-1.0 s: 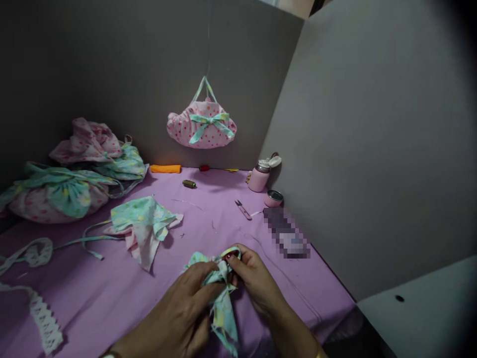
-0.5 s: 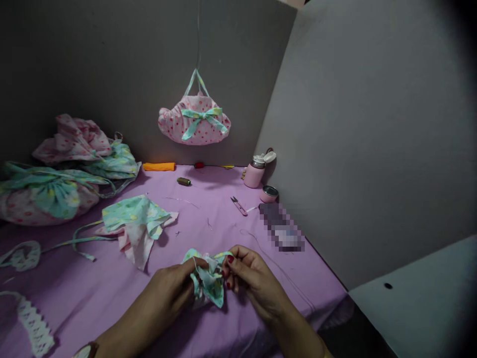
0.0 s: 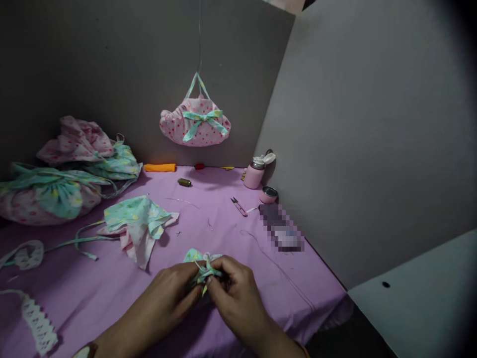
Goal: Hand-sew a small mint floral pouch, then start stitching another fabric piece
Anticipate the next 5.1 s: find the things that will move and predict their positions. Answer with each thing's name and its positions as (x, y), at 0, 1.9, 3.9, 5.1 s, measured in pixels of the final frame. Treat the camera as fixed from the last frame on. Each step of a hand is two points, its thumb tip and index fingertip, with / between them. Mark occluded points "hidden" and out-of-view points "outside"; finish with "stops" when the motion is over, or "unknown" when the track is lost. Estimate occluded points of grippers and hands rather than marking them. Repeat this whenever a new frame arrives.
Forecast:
left hand: (200, 281)/(209, 284) (190, 291)/(201, 299) unknown
right hand: (207, 279)/(205, 279) (170, 354)/(181, 338) unknown

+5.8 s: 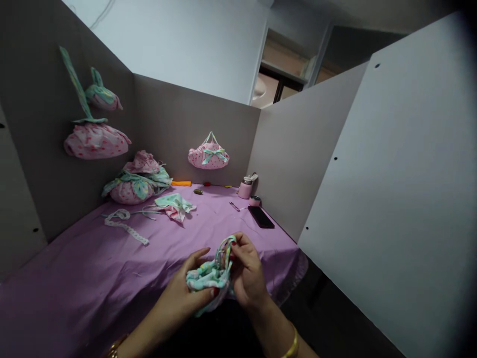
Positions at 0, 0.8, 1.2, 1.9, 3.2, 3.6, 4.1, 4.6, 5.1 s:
small mint floral drawstring pouch: (209, 278) (211, 286) (209, 283) (201, 298) (196, 285) (191, 313) (196, 306) stops
left hand: (217, 286)/(210, 249) (215, 283)/(216, 292) (204, 267)/(212, 268) (206, 268)/(211, 267) (203, 243)/(216, 242) (206, 257)/(208, 229) (197, 290)/(203, 284) (195, 292)/(203, 284) (193, 293)/(206, 286)
right hand: (227, 243)/(231, 244) (215, 244)/(220, 244) (219, 234)/(219, 236) (196, 278)/(188, 263) (185, 284)/(185, 281) (192, 269)/(187, 275) (198, 259)/(189, 269) (206, 258)/(203, 244) (198, 277)/(199, 296)

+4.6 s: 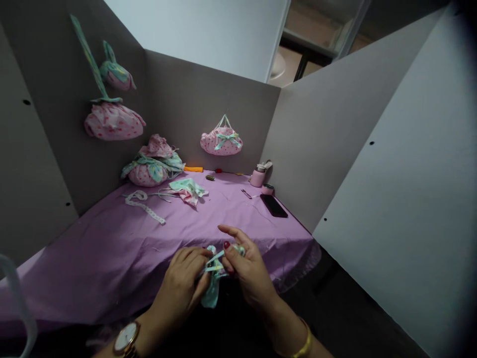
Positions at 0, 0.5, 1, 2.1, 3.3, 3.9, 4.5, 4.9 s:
small mint floral drawstring pouch: (213, 278) (215, 281) (216, 295) (220, 297) (212, 315) (217, 301) (212, 290) (221, 284)
left hand: (211, 270)/(219, 263) (210, 270)/(222, 265) (211, 271)/(223, 265) (234, 306)/(235, 275) (222, 262)/(218, 273) (222, 258)/(217, 268) (210, 259)/(211, 255) (231, 272)/(237, 280)
right hand: (224, 240)/(219, 227) (216, 257)/(217, 274) (218, 259)/(220, 274) (220, 229)/(220, 235) (218, 279)/(219, 282) (229, 277)/(229, 275) (222, 288)/(220, 292) (218, 272)/(214, 275)

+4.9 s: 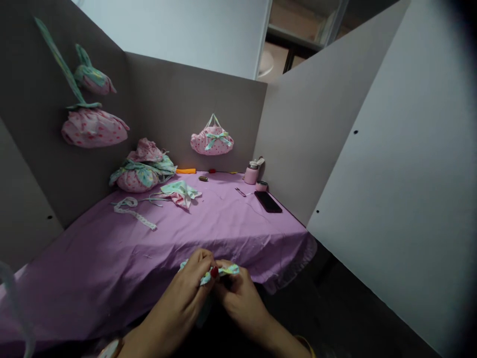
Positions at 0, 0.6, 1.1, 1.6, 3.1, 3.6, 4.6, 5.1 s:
small mint floral drawstring pouch: (209, 288) (208, 302) (205, 301) (214, 311) (212, 290) (204, 297) (206, 293) (208, 288)
left hand: (218, 275)/(224, 283) (200, 245)/(214, 241) (206, 263)/(213, 251) (217, 287)/(212, 298) (207, 289)/(218, 275) (194, 275)/(200, 276) (194, 282)/(203, 277) (194, 282)/(204, 279)
right hand: (206, 276)/(202, 279) (218, 258)/(217, 260) (213, 268)/(213, 266) (214, 267)/(222, 288) (215, 261)/(215, 274) (235, 252)/(230, 263) (220, 257)/(211, 258) (215, 267)/(216, 273)

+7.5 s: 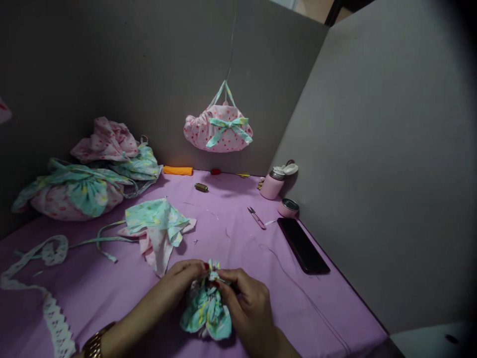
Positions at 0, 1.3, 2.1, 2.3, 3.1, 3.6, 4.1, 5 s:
small mint floral drawstring pouch: (206, 308) (216, 287) (214, 274) (212, 264) (212, 280) (214, 292) (211, 302) (214, 312)
right hand: (219, 283)/(212, 279) (222, 284)/(218, 295) (238, 250)/(240, 257) (243, 246)/(241, 259) (234, 265)/(229, 270) (238, 277)/(235, 301) (240, 269)/(238, 277) (229, 288)/(227, 309)

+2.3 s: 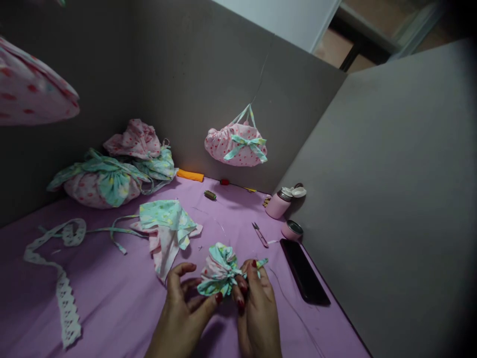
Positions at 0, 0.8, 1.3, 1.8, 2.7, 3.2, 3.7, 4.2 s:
small mint floral drawstring pouch: (220, 271) (219, 287) (221, 298) (216, 309) (218, 319) (216, 317) (224, 330) (220, 330)
left hand: (217, 286)/(198, 267) (207, 277)/(208, 288) (206, 275)/(205, 290) (206, 290)/(202, 293) (223, 339)/(219, 290) (201, 325)/(210, 269) (216, 318)/(218, 279) (219, 312)/(221, 286)
right hand: (254, 259)/(248, 271) (244, 275)/(235, 280) (247, 288)/(240, 312) (247, 281)/(241, 290) (235, 298)/(231, 318) (227, 335)/outside (261, 298)/(254, 326) (250, 301)/(241, 329)

